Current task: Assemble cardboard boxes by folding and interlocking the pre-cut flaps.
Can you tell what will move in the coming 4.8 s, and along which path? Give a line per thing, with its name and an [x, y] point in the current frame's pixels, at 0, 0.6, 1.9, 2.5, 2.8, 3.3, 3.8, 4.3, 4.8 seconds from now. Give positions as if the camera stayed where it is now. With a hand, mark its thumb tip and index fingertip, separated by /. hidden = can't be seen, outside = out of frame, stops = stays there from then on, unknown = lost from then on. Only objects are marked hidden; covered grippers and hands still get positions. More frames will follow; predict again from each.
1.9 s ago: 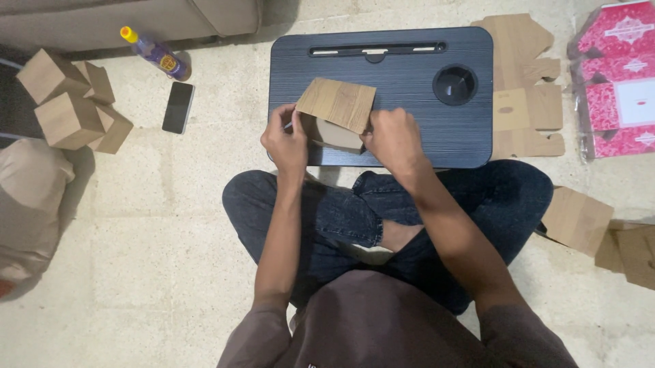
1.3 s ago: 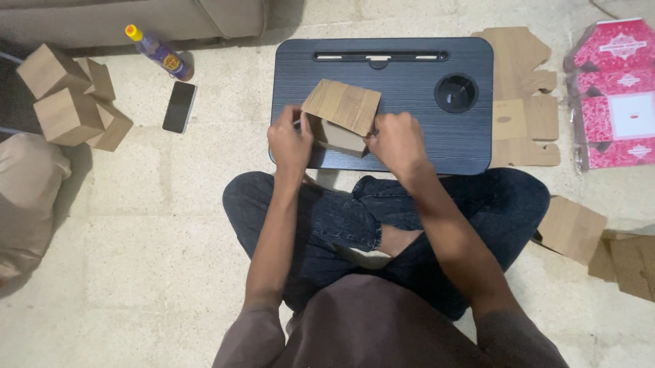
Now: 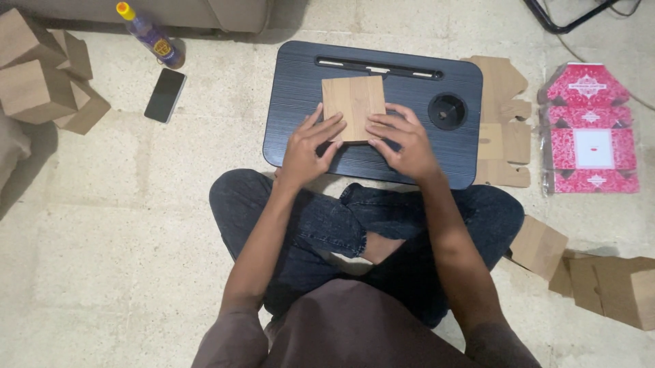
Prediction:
wood-grain cardboard box: [353, 109] [356, 108] [374, 122] [384, 133] [383, 131] [383, 136] [391, 139] [384, 133] [388, 160]
left hand: [344, 144]/[348, 125] [338, 131]/[337, 124] [366, 128]/[334, 95] [368, 138]/[338, 101] [378, 79]/[373, 63] [372, 75]/[381, 66] [385, 84]/[387, 75] [382, 114]/[386, 104] [375, 105]/[383, 96]
right hand: [368, 140]/[367, 130] [371, 129]/[366, 125] [389, 124]/[387, 128] [421, 84]/[421, 77] [412, 72]/[412, 63] [418, 78]/[411, 67] [415, 94]/[403, 104] [393, 112]/[385, 95] [401, 91]/[400, 84]

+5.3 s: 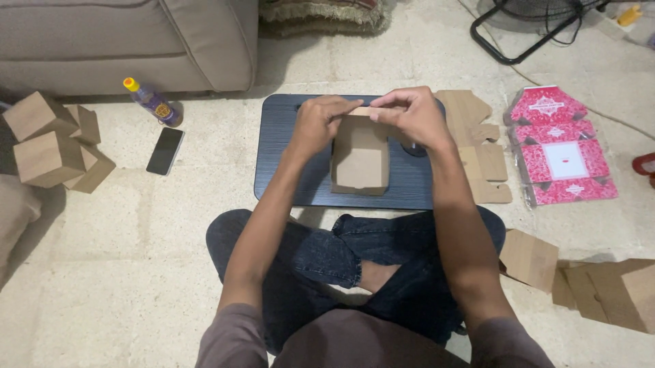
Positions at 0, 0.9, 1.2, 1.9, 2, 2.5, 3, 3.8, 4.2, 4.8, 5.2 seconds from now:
wood-grain cardboard box: [360, 153] [362, 162] [361, 161] [366, 165] [368, 162] [370, 163] [369, 163] [362, 164] [361, 164] [364, 156] [360, 166]
left hand: [348, 110]/[363, 104] [350, 139]/[363, 97] [348, 115]/[356, 116] [338, 162]/[338, 152] [337, 162]/[338, 152] [341, 165]/[340, 156] [338, 176]/[337, 171] [333, 168]/[337, 161] [334, 161]/[336, 153] [333, 168]/[329, 137] [330, 157]/[336, 147]
right hand: [373, 120]/[372, 107] [395, 123]/[380, 102] [393, 136]/[387, 116] [403, 162]/[396, 153] [407, 163]/[400, 165] [406, 168]/[400, 171] [399, 176]/[398, 176] [387, 181]/[387, 184] [384, 179]/[386, 182] [365, 180]/[377, 118] [343, 138]/[346, 140]

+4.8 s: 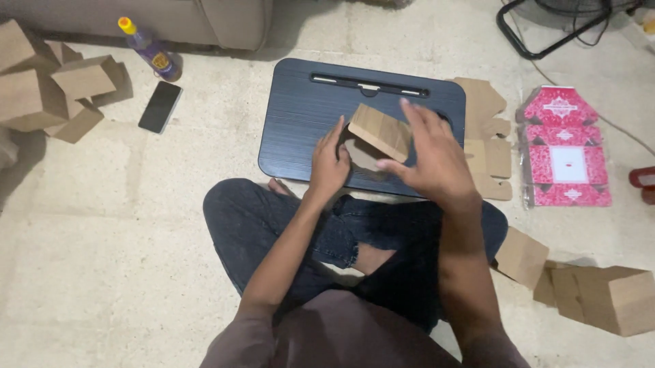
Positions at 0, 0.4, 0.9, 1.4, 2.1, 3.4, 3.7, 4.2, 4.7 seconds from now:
wood-grain cardboard box: [376, 139] [373, 149] [388, 135] [375, 144] [389, 140] [502, 228] [630, 296] [653, 310] [653, 310]
left hand: [342, 149]/[341, 115] [340, 136]/[346, 126] [346, 132]/[352, 126] [337, 136]/[346, 115] [364, 167]/[372, 143] [435, 220]/[428, 188] [447, 239]/[445, 204] [454, 240]/[449, 205] [423, 242]/[429, 211]
right hand: [380, 165]/[401, 101] [357, 118]/[360, 121] [350, 123]/[353, 128] [367, 171]/[369, 123] [374, 177]/[368, 145] [519, 253]/[546, 239] [647, 316]/outside outside [494, 230]/[514, 206]

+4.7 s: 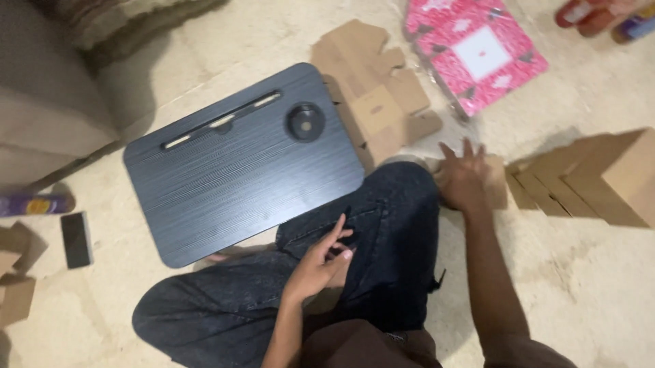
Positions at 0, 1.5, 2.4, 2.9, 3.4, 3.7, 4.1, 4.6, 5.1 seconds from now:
flat die-cut cardboard box blank: [372, 94] [365, 96] [371, 90] [371, 91] [372, 89] [373, 85] [389, 86] [428, 106] [262, 155]
left hand: [350, 254]/[343, 216] [335, 245]/[337, 222] [415, 132]/[413, 111] [411, 138]/[414, 116] [413, 132]/[418, 120] [398, 103]/[401, 109] [405, 101]/[409, 96] [442, 159]/[432, 154] [254, 201]/[255, 172]
right hand: [434, 179]/[440, 145] [384, 140]/[410, 118] [436, 104]/[435, 105] [424, 120]/[431, 106] [424, 121]/[432, 105] [430, 126]/[450, 107] [450, 92]/[415, 100] [467, 98]/[458, 75] [271, 233]/[259, 176]

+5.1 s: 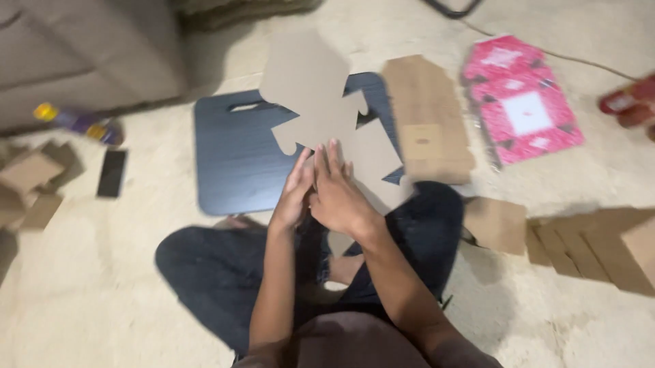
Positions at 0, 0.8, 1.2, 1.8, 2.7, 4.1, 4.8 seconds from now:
flat die-cut cardboard box blank: [330, 128] [285, 164] [289, 181] [300, 164] [294, 187] [297, 148] [297, 171]
left hand: [305, 169]/[305, 151] [238, 171]/[237, 161] [261, 153]/[229, 109] [254, 122]/[244, 110] [277, 167]/[272, 137] [256, 142]/[245, 128] [267, 155]/[265, 149]
right hand: [314, 199]/[318, 148] [292, 253]/[290, 214] [302, 149]/[307, 84] [311, 106]/[308, 101] [267, 170]/[277, 124] [322, 125]/[322, 126] [320, 136]/[320, 128]

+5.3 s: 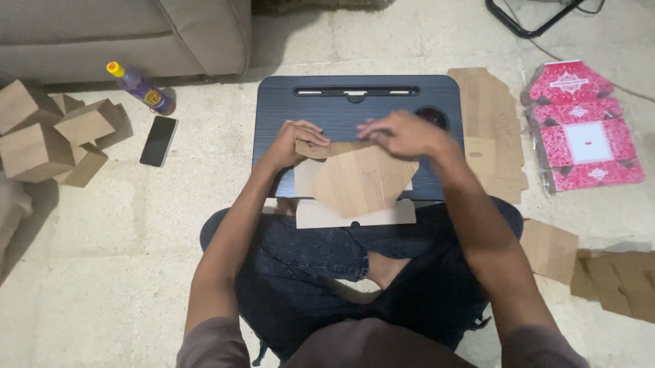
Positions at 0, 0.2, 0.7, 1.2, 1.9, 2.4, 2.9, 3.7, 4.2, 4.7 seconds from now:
flat die-cut cardboard box blank: [355, 182] [349, 185] [356, 164] [356, 167] [362, 149] [358, 128] [355, 117] [357, 116] [355, 113] [346, 121]
left hand: [324, 152]/[330, 144] [274, 138]/[303, 126] [347, 154]/[348, 127] [313, 195]/[321, 135] [312, 118]/[316, 123] [323, 118]/[319, 107] [341, 175]/[340, 171] [341, 195]/[348, 168] [333, 175]/[327, 143] [350, 196]/[350, 196]
right hand: [379, 138]/[358, 141] [344, 170]/[339, 144] [344, 155]/[343, 123] [404, 165]/[395, 119] [392, 93]/[391, 104] [344, 229]/[342, 174] [365, 169]/[362, 172] [344, 213]/[348, 174] [390, 172]/[397, 148] [394, 147]/[391, 155]

